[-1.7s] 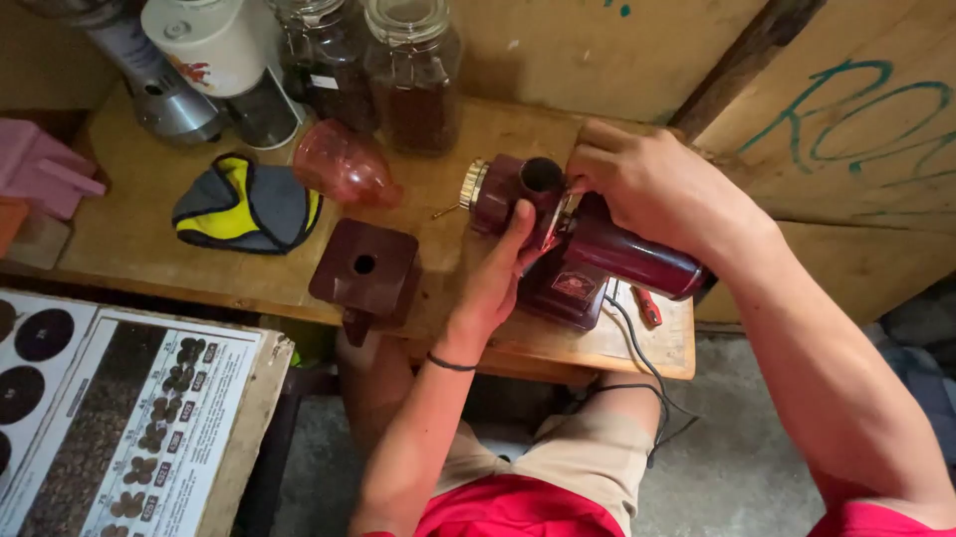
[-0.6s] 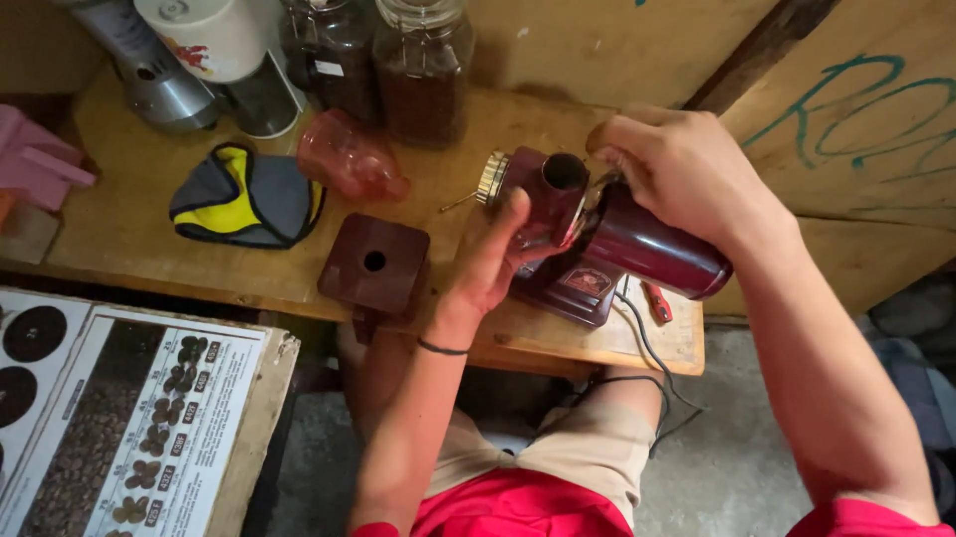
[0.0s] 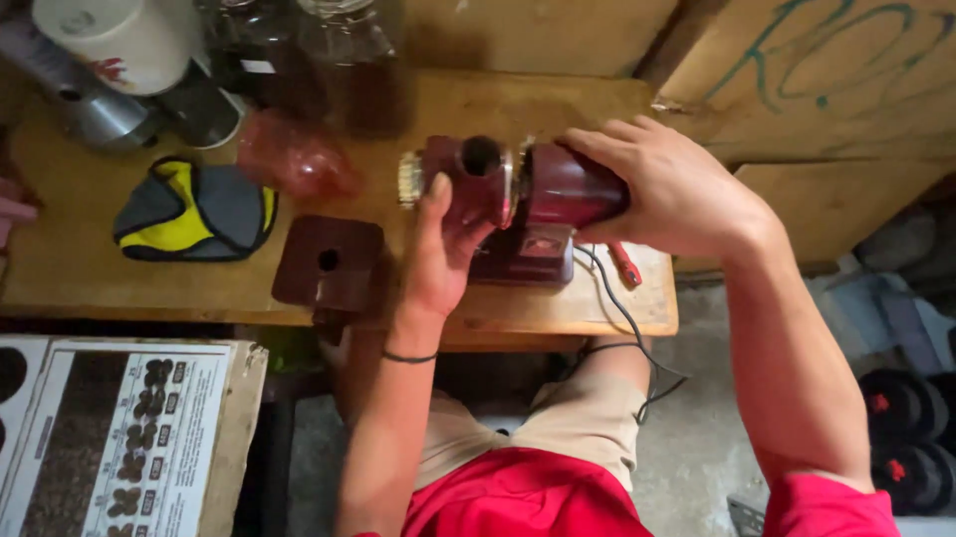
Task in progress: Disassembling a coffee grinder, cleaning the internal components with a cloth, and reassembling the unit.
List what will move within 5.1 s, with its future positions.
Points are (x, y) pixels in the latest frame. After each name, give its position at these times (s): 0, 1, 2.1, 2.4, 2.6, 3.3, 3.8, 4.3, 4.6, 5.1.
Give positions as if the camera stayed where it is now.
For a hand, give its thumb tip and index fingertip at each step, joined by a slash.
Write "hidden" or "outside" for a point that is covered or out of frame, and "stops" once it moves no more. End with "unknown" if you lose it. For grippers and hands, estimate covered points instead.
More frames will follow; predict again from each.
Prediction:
maroon grinder motor body with base: (556, 201) (567, 163) stops
maroon grinder head with dial: (463, 179) (493, 236) (452, 302) (474, 334) (496, 342) (487, 326) (508, 331) (511, 320) (455, 300) (471, 305)
thin chrome trim ring: (511, 185) (515, 168) (495, 272) (520, 317) (542, 335) (578, 363) (624, 383) (712, 363) (619, 348) (574, 380)
left hand: (445, 179)/(484, 167) (525, 271)/(462, 204) (430, 349)/(424, 280) (441, 369)/(465, 295) (458, 365)/(498, 302) (426, 344)/(480, 295) (463, 352)/(497, 293) (485, 374)/(490, 294) (418, 331)/(443, 287) (416, 297)/(479, 281)
right hand: (567, 241)/(556, 142) (567, 210)/(621, 77) (576, 218)/(654, 110) (622, 254)/(613, 249) (574, 305)/(556, 260) (605, 358)/(597, 364) (680, 395)/(675, 396) (763, 366)/(765, 391) (652, 335)/(649, 328) (568, 354)/(567, 352)

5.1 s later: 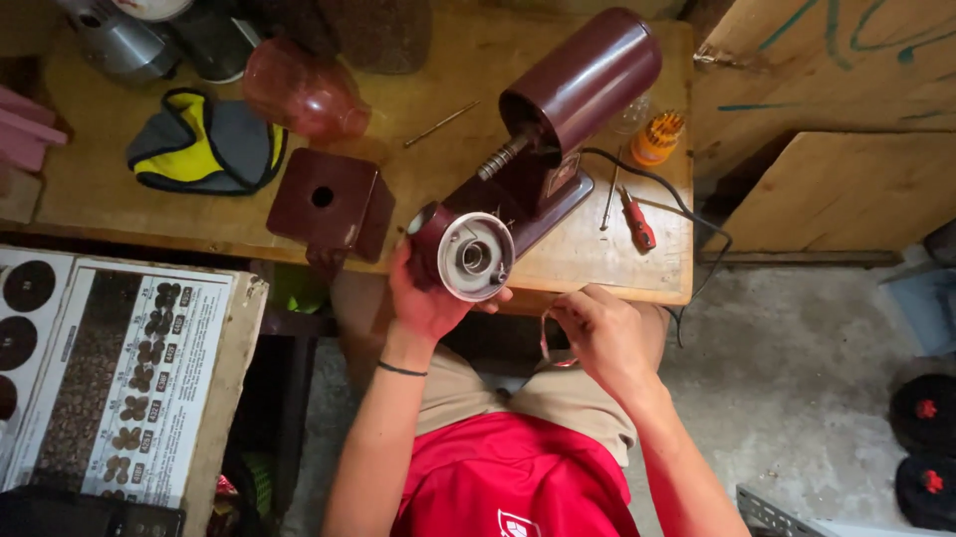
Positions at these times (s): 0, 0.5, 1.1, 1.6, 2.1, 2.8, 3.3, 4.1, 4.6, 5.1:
maroon grinder motor body with base: (565, 110) (565, 110) (565, 110) (565, 110) (565, 110) (565, 110) (550, 100) (528, 81) (535, 84) (540, 81)
maroon grinder head with dial: (460, 252) (464, 251) (469, 244) (453, 246) (454, 247) (442, 256) (445, 254) (453, 243) (456, 221) (461, 188)
thin chrome trim ring: (559, 337) (544, 341) (582, 312) (714, 240) (693, 258) (663, 214) stops
left hand: (403, 239)/(471, 228) (413, 209)/(486, 218) (414, 205)/(481, 218) (400, 214)/(452, 215) (403, 220)/(447, 211) (390, 226)/(436, 218) (391, 232)/(434, 232) (397, 220)/(453, 230) (402, 191)/(452, 194) (412, 163)/(467, 172)
right hand: (558, 311)/(557, 309) (545, 319)/(544, 317) (622, 313)/(618, 302) (737, 281)/(742, 276) (698, 297)/(695, 287) (594, 236)/(609, 210) (493, 176)/(550, 142) (513, 160)/(529, 124) (515, 158)/(533, 123) (518, 155)/(535, 118)

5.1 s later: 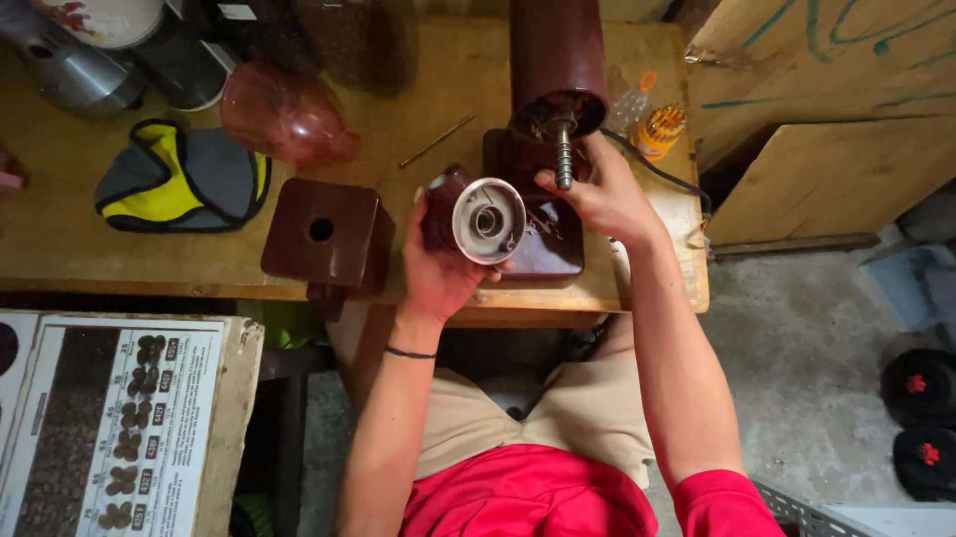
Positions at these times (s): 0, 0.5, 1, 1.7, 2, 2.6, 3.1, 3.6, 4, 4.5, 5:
maroon grinder head with dial: (475, 218) (470, 215) (471, 218) (472, 221) (472, 222) (469, 221) (471, 222) (457, 227) (450, 216) (444, 211) (441, 205)
left hand: (421, 195)/(480, 201) (413, 194)/(481, 203) (413, 197)/(485, 206) (415, 199)/(488, 209) (412, 199)/(487, 208) (411, 196)/(486, 208) (411, 200)/(484, 209) (400, 207)/(470, 212) (384, 213)/(446, 207) (382, 214)/(443, 204) (372, 198)/(430, 190)
right hand: (533, 180)/(547, 140) (539, 174)/(554, 147) (573, 192)/(575, 166) (549, 187)/(564, 148) (539, 192)/(553, 154) (538, 192)/(549, 161) (534, 207)/(542, 173) (537, 189)/(554, 180) (581, 189)/(587, 142) (563, 191)/(562, 153) (553, 187)/(562, 174)

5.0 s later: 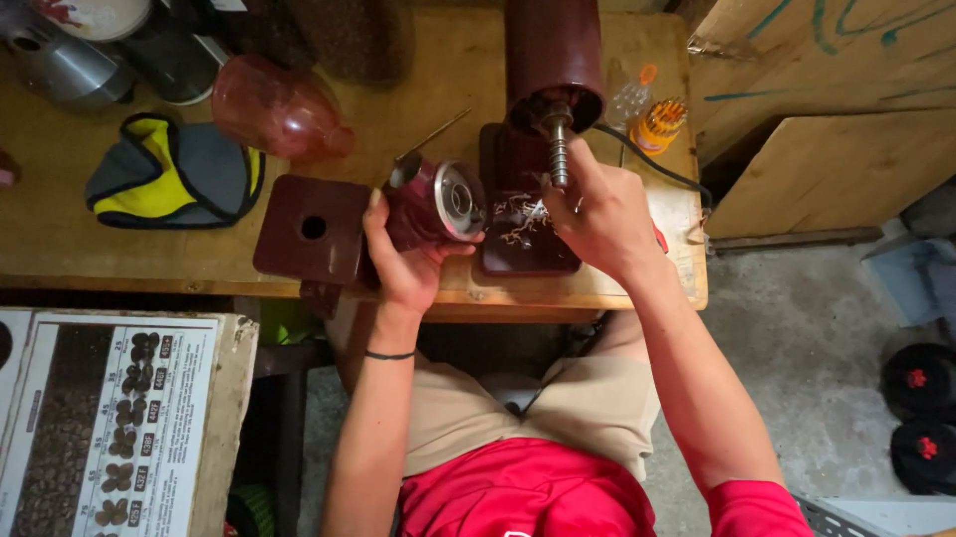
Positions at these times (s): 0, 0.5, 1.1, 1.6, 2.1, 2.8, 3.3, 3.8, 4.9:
maroon grinder head with dial: (436, 201) (431, 208) (432, 212) (433, 213) (435, 213) (429, 215) (426, 214) (424, 215) (422, 241)
left hand: (366, 195)/(426, 186) (368, 202)/(423, 190) (363, 203)/(423, 189) (367, 206)/(425, 195) (368, 204)/(427, 191) (365, 206)/(421, 192) (360, 203)/(410, 189) (356, 204)/(412, 194) (368, 210)/(407, 201)
right hand: (550, 183)/(559, 170) (545, 194)/(546, 166) (561, 195)/(559, 166) (520, 194)/(544, 200) (551, 188)/(551, 158) (491, 201)/(484, 189) (514, 208)/(528, 129) (524, 138)/(529, 147) (531, 149)/(538, 163)

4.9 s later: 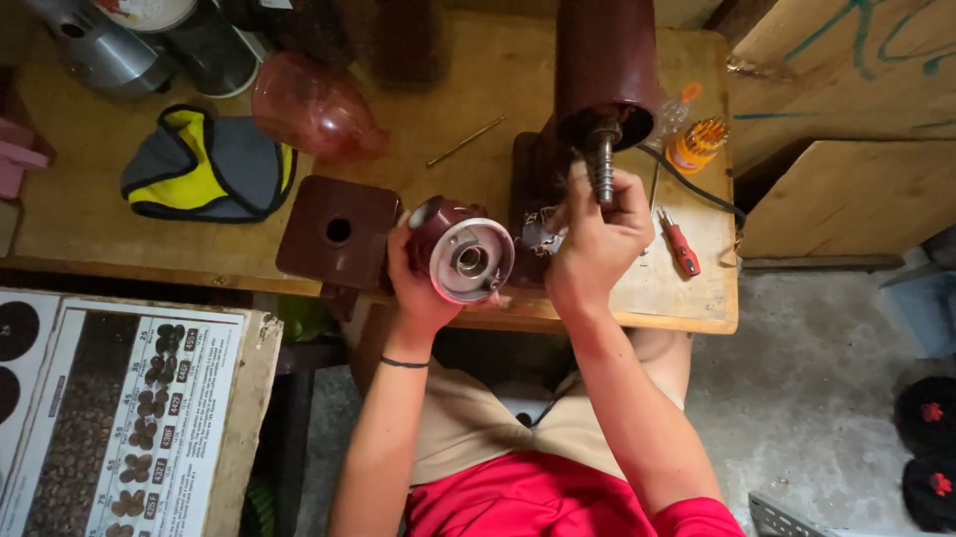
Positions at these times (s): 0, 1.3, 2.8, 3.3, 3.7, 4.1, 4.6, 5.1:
maroon grinder head with dial: (460, 252) (486, 257) (513, 244) (512, 243) (505, 244) (496, 246) (489, 257) (487, 261)
left hand: (409, 218)/(447, 211) (445, 206)/(481, 211) (478, 232)/(507, 224) (500, 249)/(502, 206) (465, 249)/(492, 223) (450, 243)/(486, 221) (440, 232)/(478, 212) (438, 222)/(486, 213)
right hand: (580, 167)/(585, 181) (554, 254)/(535, 233) (519, 298)/(526, 258) (528, 285)/(528, 263) (505, 296)/(526, 261) (491, 296)/(511, 265) (488, 317)/(503, 293) (507, 316)/(506, 289)

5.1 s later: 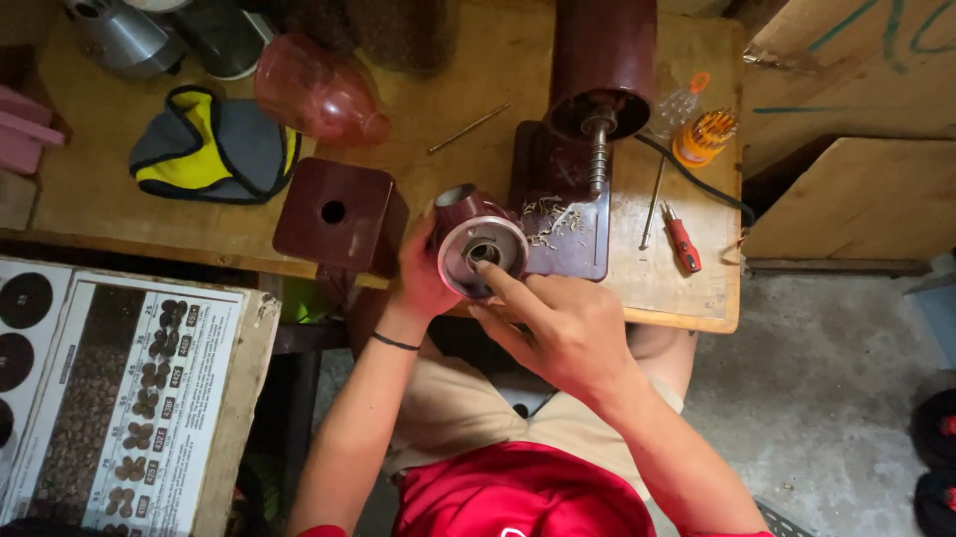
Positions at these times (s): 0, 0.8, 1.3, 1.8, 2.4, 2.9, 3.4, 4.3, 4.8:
maroon grinder head with dial: (478, 246) (482, 248) (477, 231) (459, 213) (462, 220) (468, 225) (467, 226) (457, 220) (462, 218)
small dark metal pin: hidden hidden (568, 254) (615, 238) (642, 216) (741, 198) (711, 208) (689, 209) (689, 209)
left hand: (430, 206)/(479, 198) (440, 214)/(483, 204) (428, 202)/(482, 203) (408, 200)/(461, 200) (412, 199)/(459, 204) (420, 202)/(460, 201) (413, 200)/(458, 203) (403, 204)/(452, 206) (408, 198)/(456, 201)
right hand: (487, 300)/(487, 273) (483, 301)/(480, 259) (570, 256)/(574, 261) (639, 243)/(640, 183) (638, 224)/(643, 213) (737, 208)/(747, 192) (692, 204)/(693, 201) (527, 255)/(519, 231) (568, 255)/(546, 215)

